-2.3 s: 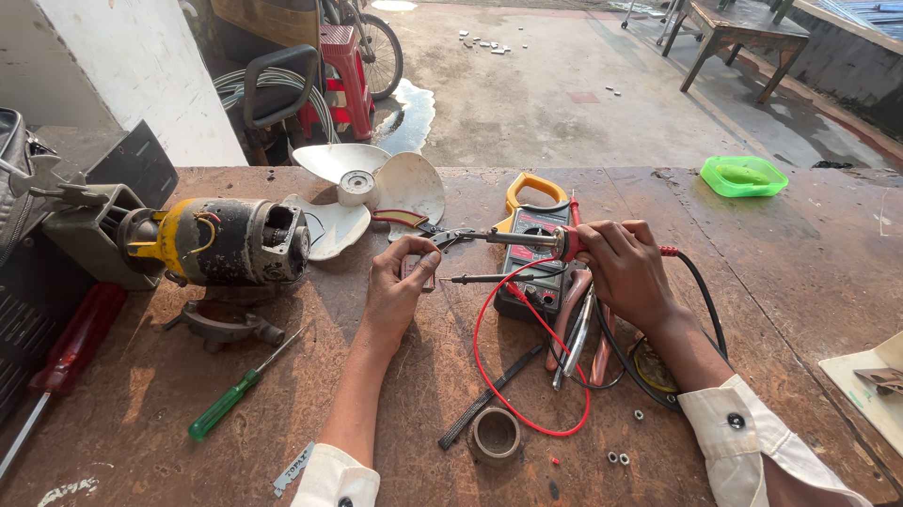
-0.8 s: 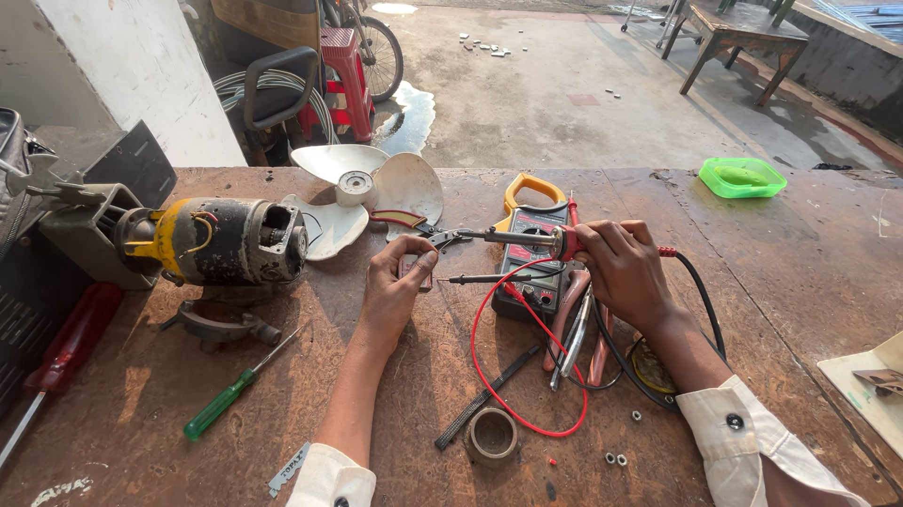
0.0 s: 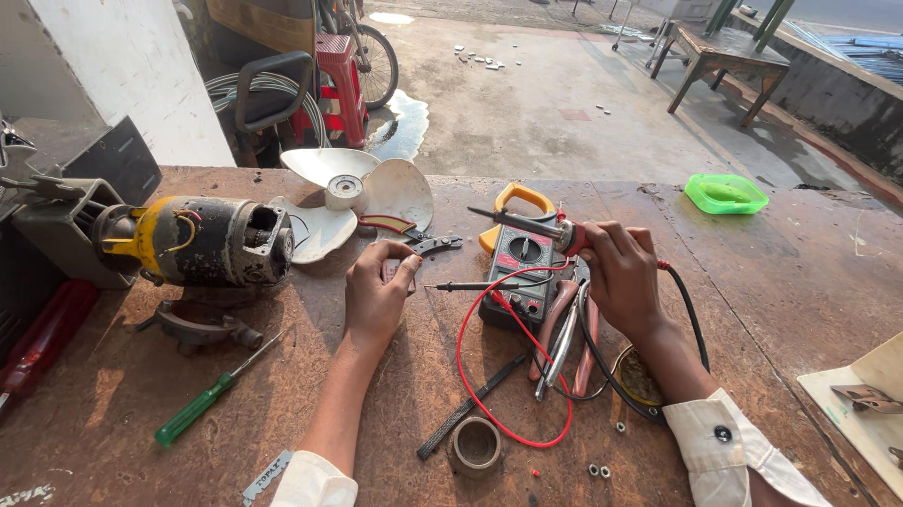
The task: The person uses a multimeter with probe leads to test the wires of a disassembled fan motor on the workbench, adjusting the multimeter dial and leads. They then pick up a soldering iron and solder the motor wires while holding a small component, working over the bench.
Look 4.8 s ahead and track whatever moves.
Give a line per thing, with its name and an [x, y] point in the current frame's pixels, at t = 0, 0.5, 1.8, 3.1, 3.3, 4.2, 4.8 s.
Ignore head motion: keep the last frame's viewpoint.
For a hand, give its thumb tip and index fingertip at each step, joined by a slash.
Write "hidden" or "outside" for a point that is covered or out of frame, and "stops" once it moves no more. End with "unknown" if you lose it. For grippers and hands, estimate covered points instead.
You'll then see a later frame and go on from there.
red-handled soldering iron: [570, 237] [691, 195] [702, 206] [581, 238] stops
small red and black box-shaped component: [398, 273] [406, 262] [382, 282] stops
round tin of soldering flux: [636, 377] [636, 377] [643, 358] [460, 210] [468, 216] stops
left hand: [415, 257]/[410, 256] [421, 254]/[413, 237] [649, 354]/[644, 337] [432, 205]/[446, 180] [443, 206]/[464, 187] [445, 207]/[474, 194] [445, 206]/[474, 194]
right hand: [586, 248]/[581, 228] [698, 210]/[699, 197] [706, 221]/[711, 210] [590, 252]/[595, 225] stops

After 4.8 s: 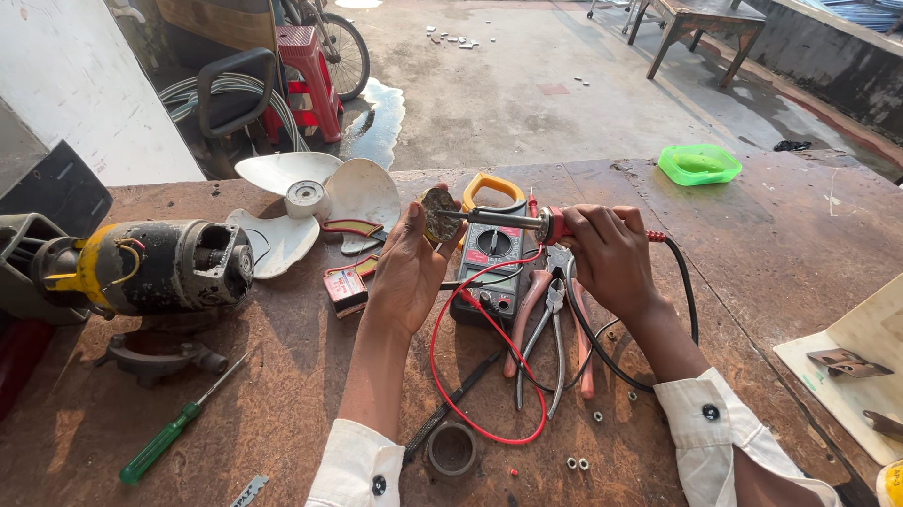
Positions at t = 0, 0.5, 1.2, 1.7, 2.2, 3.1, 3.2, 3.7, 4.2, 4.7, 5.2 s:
red-handled soldering iron: [550, 225] [554, 223] [559, 219] [560, 216] [569, 214] [563, 217] [565, 215] [567, 214] [569, 213] [565, 214] [545, 223]
small red and black box-shaped component: [346, 290] [346, 290] [346, 290] [346, 290] [346, 290] [346, 290] [346, 290] [345, 266] [406, 228] [399, 243] [383, 259]
round tin of soldering flux: [440, 215] [426, 214] [413, 241] [419, 244] [426, 250] [428, 258] stops
left hand: [409, 204]/[440, 188] [396, 203]/[426, 189] [420, 231]/[398, 219] [428, 238]/[409, 221] [434, 252]/[404, 220] [374, 233]/[338, 238] [391, 275]/[351, 248] [374, 290]/[356, 247] [428, 235]/[416, 195] [421, 243]/[421, 217] [400, 237]/[398, 236]
right hand: [563, 238]/[565, 213] [568, 236]/[568, 210] [573, 231]/[574, 208] [575, 228]/[573, 205] [582, 224]/[581, 205] [578, 228]/[574, 207] [581, 227]/[577, 206] [580, 225]/[575, 206] [582, 224]/[580, 207] [577, 226]/[575, 207] [559, 236]/[557, 212]

